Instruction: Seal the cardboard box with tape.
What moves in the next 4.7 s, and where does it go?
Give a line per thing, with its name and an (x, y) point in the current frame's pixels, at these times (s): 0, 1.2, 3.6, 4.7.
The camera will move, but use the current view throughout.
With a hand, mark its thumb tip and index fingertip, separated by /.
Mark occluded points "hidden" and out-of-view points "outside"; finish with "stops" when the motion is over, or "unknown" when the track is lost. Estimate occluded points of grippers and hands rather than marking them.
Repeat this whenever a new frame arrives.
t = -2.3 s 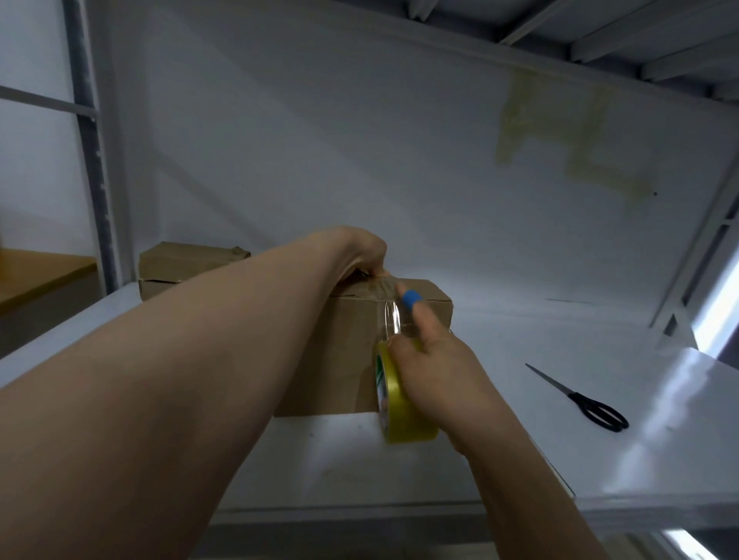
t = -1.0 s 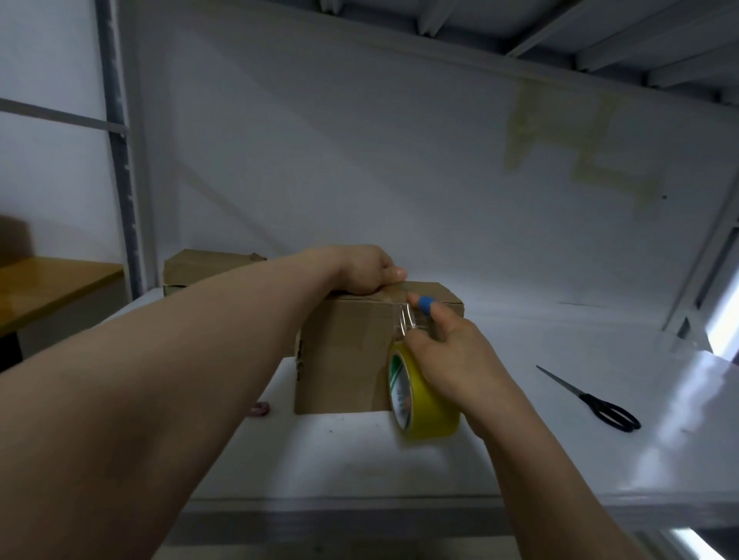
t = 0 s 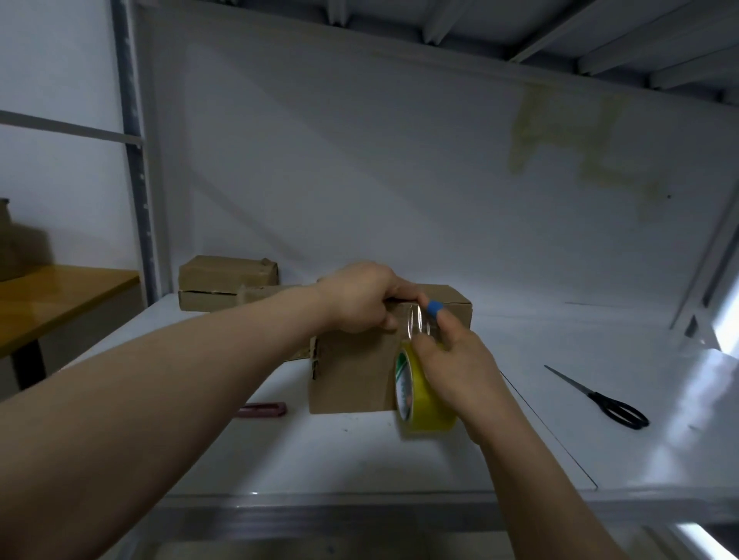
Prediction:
brown cardboard box with red print: (375, 352) (371, 352) (381, 333) (381, 333)
yellow packing tape roll: (423, 389) (408, 375) (402, 406) (407, 405)
pink thread snips: (259, 410) hidden (312, 277) (430, 344)
left hand: (393, 323)/(426, 295) (423, 306)/(407, 329) (406, 350)/(409, 355) (416, 352)/(413, 349)
right hand: (416, 324)/(423, 290) (419, 299)/(406, 284) (322, 270)/(327, 304) (428, 343)/(437, 355)

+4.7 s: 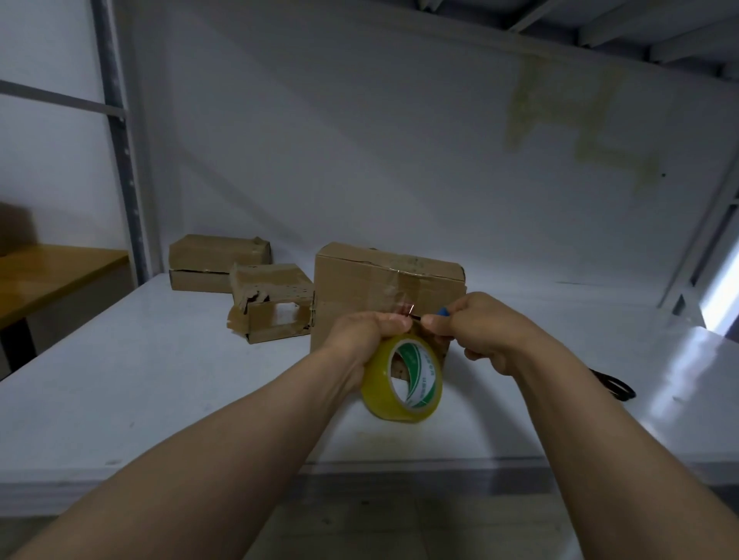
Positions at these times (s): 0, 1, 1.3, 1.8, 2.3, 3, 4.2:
brown cardboard box with red print: (387, 303) (387, 303) (380, 300) (377, 302) (385, 310) (372, 315) (367, 329)
yellow packing tape roll: (402, 379) (402, 383) (402, 387) (393, 388) (341, 373) (291, 365) (150, 308)
pink thread snips: (425, 318) (411, 258) (407, 240) (401, 267) (403, 267) (381, 275) (209, 364)
left hand: (410, 327)/(408, 324) (406, 333)/(409, 336) (397, 332)/(402, 338) (389, 327)/(397, 332) (354, 307)/(358, 312) (307, 298)/(312, 301) (162, 244)/(169, 247)
right hand: (423, 317)/(432, 330) (400, 301)/(425, 305) (391, 272)/(410, 229) (401, 308)/(411, 266) (417, 278)/(412, 278) (403, 279)/(399, 257) (234, 373)/(236, 367)

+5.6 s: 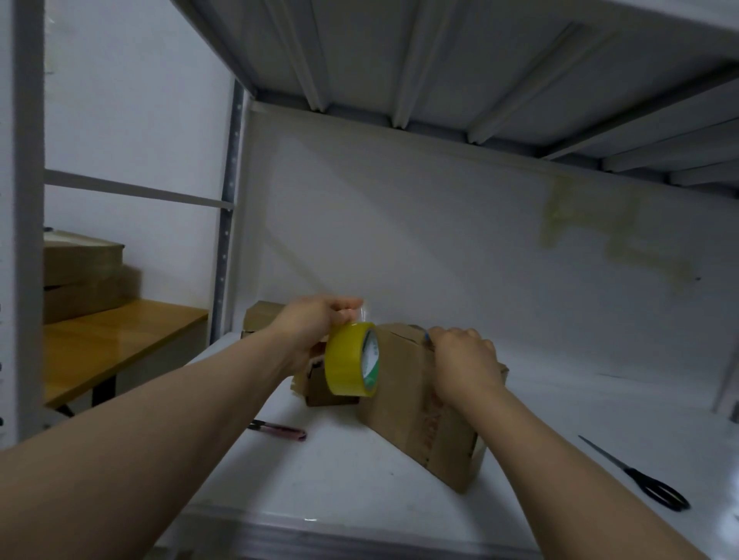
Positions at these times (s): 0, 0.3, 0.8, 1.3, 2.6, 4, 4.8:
brown cardboard box with red print: (425, 402) (419, 408) (419, 408) (419, 408) (419, 408) (417, 418) (435, 370)
yellow packing tape roll: (352, 359) (355, 366) (386, 356) (342, 317) (233, 363) hidden hidden
left hand: (351, 314)/(363, 305) (362, 328)/(377, 308) (393, 340)/(382, 328) (363, 334)/(356, 319) (264, 364)/(243, 346) (450, 403)/(423, 344) (401, 375)/(403, 316)
right hand: (450, 361)/(430, 334) (401, 324)/(409, 299) (392, 304)/(396, 305) (362, 294)/(366, 292) (345, 321)/(348, 323) (439, 383)/(454, 345) (462, 386)/(479, 318)

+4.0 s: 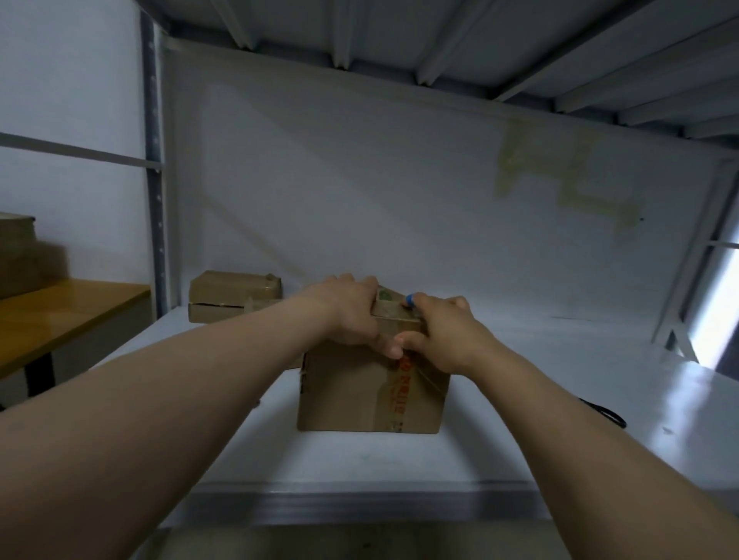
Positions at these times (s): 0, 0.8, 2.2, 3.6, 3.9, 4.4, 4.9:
brown cardboard box with red print: (373, 372) (384, 322) (376, 321) (357, 367) (341, 377) stops
yellow packing tape roll: hidden hidden hidden (138, 397) (138, 397) (113, 390) (228, 262)
left hand: (399, 352)/(373, 297) (346, 329)/(346, 268) (372, 286)/(367, 245) (255, 338)/(260, 311) (186, 349)/(187, 353) (153, 360)/(144, 361) (256, 297)/(257, 275)
right hand: (389, 335)/(405, 296) (410, 334)/(427, 266) (424, 349)/(428, 309) (387, 341)/(400, 302) (395, 280)/(410, 282) (283, 293)/(314, 323) (270, 265)/(275, 276)

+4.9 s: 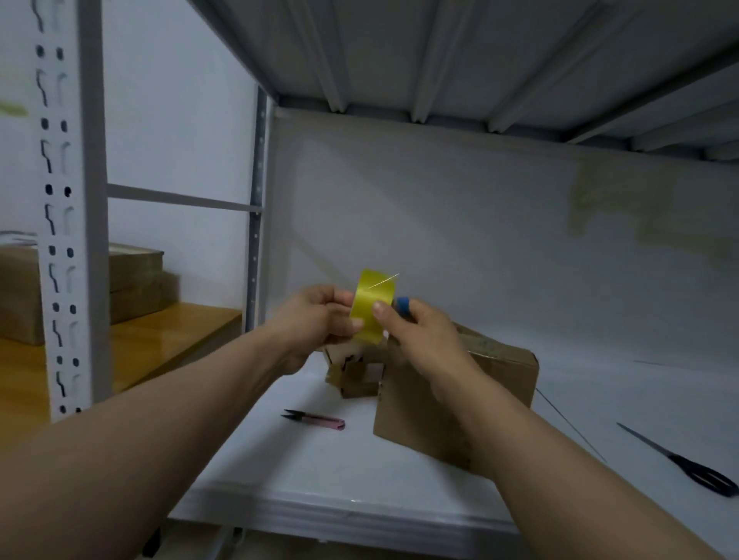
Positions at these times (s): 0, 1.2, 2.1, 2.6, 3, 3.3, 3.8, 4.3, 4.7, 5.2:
brown cardboard box with red print: (445, 398) (457, 364) (444, 325) (438, 354) (452, 370) (455, 381) (429, 377) stops
yellow packing tape roll: (373, 305) (557, 311) (560, 329) (603, 306) (568, 284) (551, 277) (523, 329) (506, 347) (502, 365) (500, 367)
left hand: (359, 329)/(361, 310) (412, 314)/(411, 333) (395, 369)/(391, 306) (395, 401)/(392, 346) (410, 350)/(403, 360) (413, 344)/(397, 386) (382, 329)/(382, 369) (401, 297)/(405, 305) (463, 306)/(478, 319) (453, 312)/(468, 320)
right hand: (375, 302)/(375, 311) (538, 300)/(543, 303) (544, 309)/(545, 314) (576, 297)/(580, 307) (545, 270)/(542, 282) (560, 233)/(551, 254) (523, 286)/(516, 302) (498, 318)/(499, 329) (495, 333)/(503, 347) (491, 328)/(490, 341)

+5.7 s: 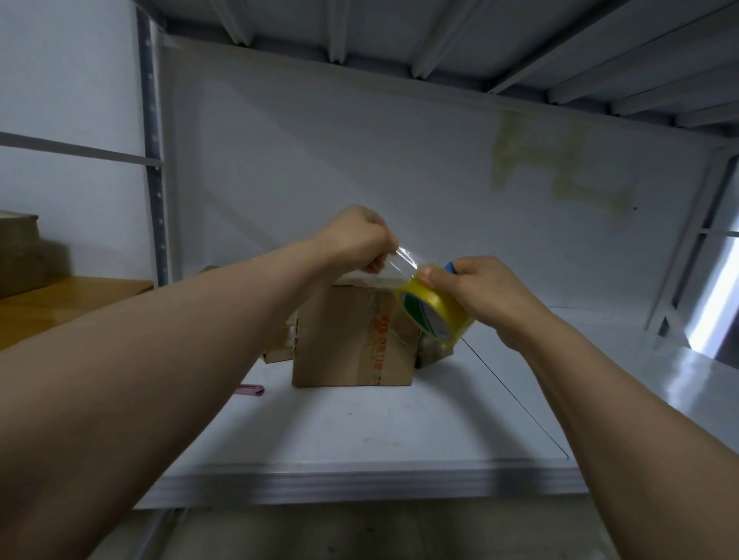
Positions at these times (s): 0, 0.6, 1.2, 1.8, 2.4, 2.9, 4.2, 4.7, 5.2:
brown cardboard box with red print: (356, 333) (356, 333) (356, 333) (356, 333) (359, 332) (356, 333) (357, 400) (353, 394) (346, 378)
yellow packing tape roll: (434, 309) (396, 359) (383, 359) (389, 359) (392, 366) (386, 364) (378, 347) (418, 439) (412, 437)
left hand: (387, 246)/(389, 252) (396, 257)/(393, 257) (386, 261)/(384, 262) (383, 254)/(384, 261) (386, 278)/(369, 271) (394, 311)/(391, 280) (363, 405)/(359, 317) (372, 403)/(383, 354) (368, 414)/(391, 355)
right hand: (416, 262)/(434, 293) (400, 297)/(397, 328) (387, 297)/(390, 326) (388, 303)/(393, 330) (387, 312)/(396, 333) (378, 308)/(385, 331) (365, 299)/(373, 311) (393, 375)/(408, 387) (387, 368)/(391, 387)

